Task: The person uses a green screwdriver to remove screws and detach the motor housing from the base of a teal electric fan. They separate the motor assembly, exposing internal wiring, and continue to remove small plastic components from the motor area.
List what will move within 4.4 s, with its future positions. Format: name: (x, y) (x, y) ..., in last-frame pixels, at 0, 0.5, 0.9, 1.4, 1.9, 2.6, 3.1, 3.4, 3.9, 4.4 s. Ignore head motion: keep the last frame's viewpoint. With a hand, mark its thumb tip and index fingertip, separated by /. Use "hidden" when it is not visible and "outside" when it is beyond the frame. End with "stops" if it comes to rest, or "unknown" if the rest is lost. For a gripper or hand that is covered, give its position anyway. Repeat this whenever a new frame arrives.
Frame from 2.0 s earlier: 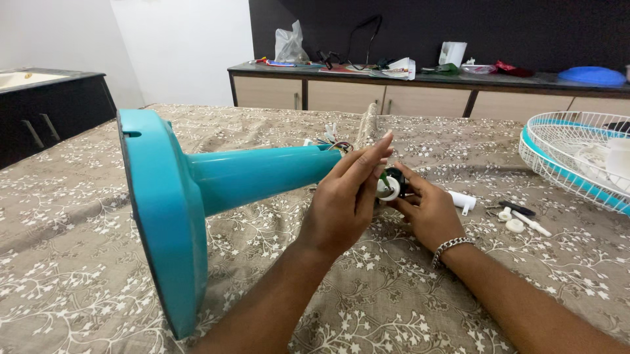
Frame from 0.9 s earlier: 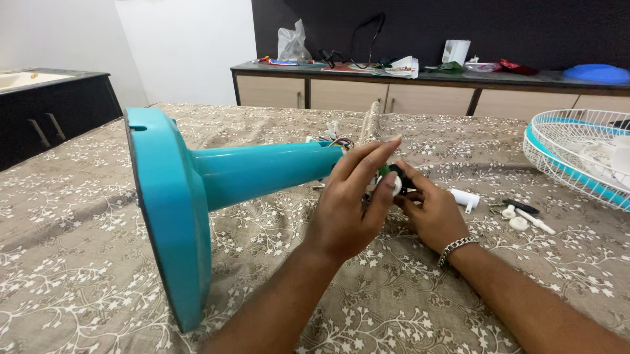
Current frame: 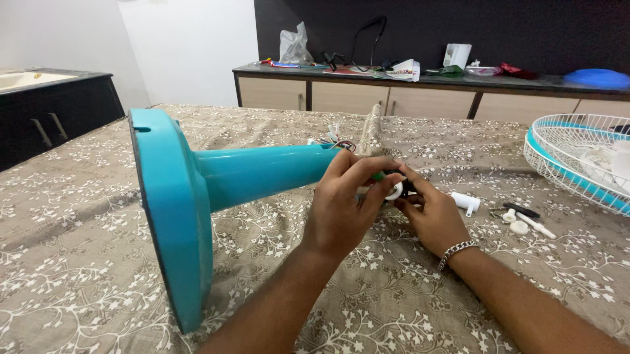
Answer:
green screwdriver: (379, 176) (384, 176) (390, 181) (390, 179) (389, 178) (383, 176) (419, 134) (414, 173) (409, 216) (409, 216)
left hand: (395, 179)/(393, 161) (389, 181)/(396, 151) (387, 180)/(392, 136) (399, 179)/(394, 155) (398, 181)/(402, 159) (395, 193)/(375, 140) (390, 198)/(356, 148) (400, 196)/(398, 183) (396, 192)/(392, 186) (409, 199)/(399, 158)
right hand: (398, 203)/(401, 163) (397, 204)/(401, 162) (405, 199)/(403, 161) (390, 201)/(403, 163) (386, 204)/(405, 172) (396, 191)/(395, 178) (422, 173)/(411, 170) (434, 188)/(425, 199) (415, 208)/(430, 218) (413, 192)/(402, 206)

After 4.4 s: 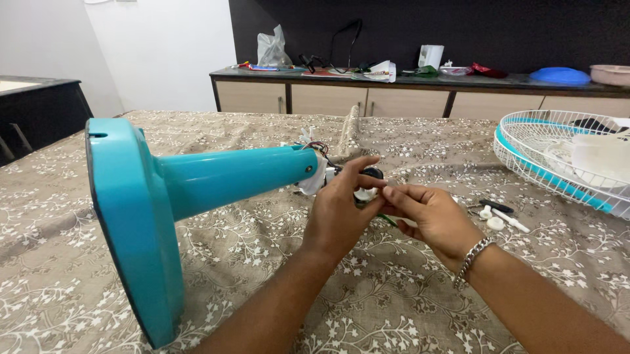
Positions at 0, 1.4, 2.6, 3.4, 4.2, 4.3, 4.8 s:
green screwdriver: (390, 220) (390, 220) hidden (406, 187) (389, 182) (384, 181) (398, 169)
teal fan base with column: (170, 192) (170, 192) (160, 184) (181, 148) (172, 159) (176, 155) (182, 140)
fan motor assembly with white gear: (365, 183) (365, 183) (365, 183) (347, 210) (347, 220) (351, 224) (356, 208)
white plastic wing knob: hidden hidden hidden (296, 137) (289, 154) (292, 155) (298, 136)
left hand: (385, 198)/(374, 157) (298, 180)/(306, 205) (284, 158)/(283, 161) (260, 138)/(288, 149) (229, 158)/(275, 156) (229, 161)/(274, 160) (276, 138)/(271, 149)
right hand: (389, 191)/(380, 205) (460, 212)/(463, 208) (385, 196)/(386, 209) (395, 190)/(400, 205) (356, 195)/(359, 202) (349, 200)/(350, 208) (345, 199)/(389, 176)

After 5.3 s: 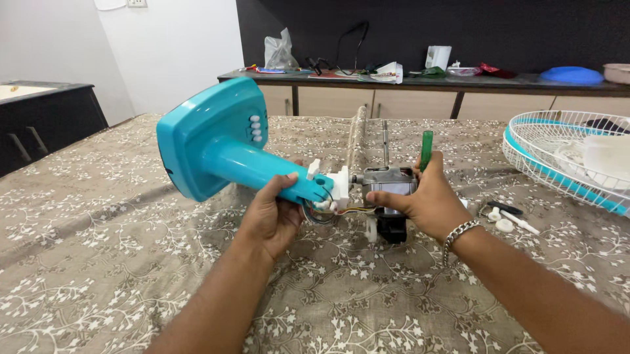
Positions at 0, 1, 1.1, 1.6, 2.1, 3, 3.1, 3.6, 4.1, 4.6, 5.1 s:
green screwdriver: (426, 153) (439, 157) (437, 157) (436, 165) (446, 171) (443, 170) (439, 159) (415, 156) (419, 169) (436, 219) hidden
teal fan base with column: (232, 157) (214, 157) (216, 155) (238, 164) (215, 166) (209, 145) (218, 149) (224, 191) (229, 188) (225, 182) (226, 189)
fan motor assembly with white gear: (388, 199) (398, 205) (398, 204) (403, 212) (402, 214) (394, 212) (400, 205) (402, 213) (405, 212) (407, 194) (407, 194)
white plastic wing knob: (313, 169) (322, 215) (323, 213) (330, 205) (325, 224) (333, 181) (333, 183) (336, 191) stops
left hand: (291, 175)/(298, 168) (294, 198)/(297, 170) (297, 195)/(306, 177) (310, 200)/(311, 183) (299, 217)/(288, 172) (305, 172)/(302, 143) (305, 175)/(304, 154) (310, 194)/(313, 198) (338, 228)/(326, 237) (322, 177)/(310, 177) (310, 174)/(297, 181)
right hand: (371, 199)/(418, 162) (389, 205)/(426, 161) (389, 205)/(430, 159) (394, 203)/(431, 167) (392, 222)/(433, 172) (392, 217)/(432, 170) (396, 211)/(431, 170) (397, 199)/(416, 163) (405, 178)/(416, 172) (446, 226)/(449, 219) (333, 177)/(360, 181)

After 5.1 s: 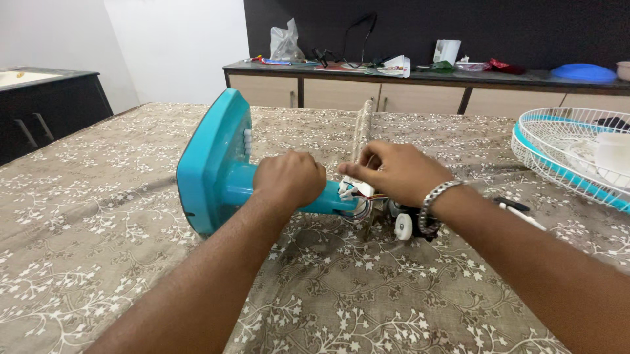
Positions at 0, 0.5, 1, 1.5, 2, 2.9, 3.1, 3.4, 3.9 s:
white plastic wing knob: (348, 186) (348, 188) (344, 188) (342, 195) stops
left hand: (318, 167)/(305, 174) (312, 166)/(308, 173) (319, 163)/(309, 183) (319, 159)/(310, 179) (316, 166)/(296, 172) (315, 168)/(295, 183) (314, 168)/(295, 183) (312, 166)/(294, 183) (310, 169)/(293, 177)
right hand: (342, 171)/(368, 176) (333, 203)/(364, 189) (341, 198)/(339, 185) (341, 211)/(346, 189) (350, 201)/(337, 191) (332, 208)/(330, 191) (335, 218)/(337, 194) (332, 206)/(350, 192) (327, 209)/(346, 199)

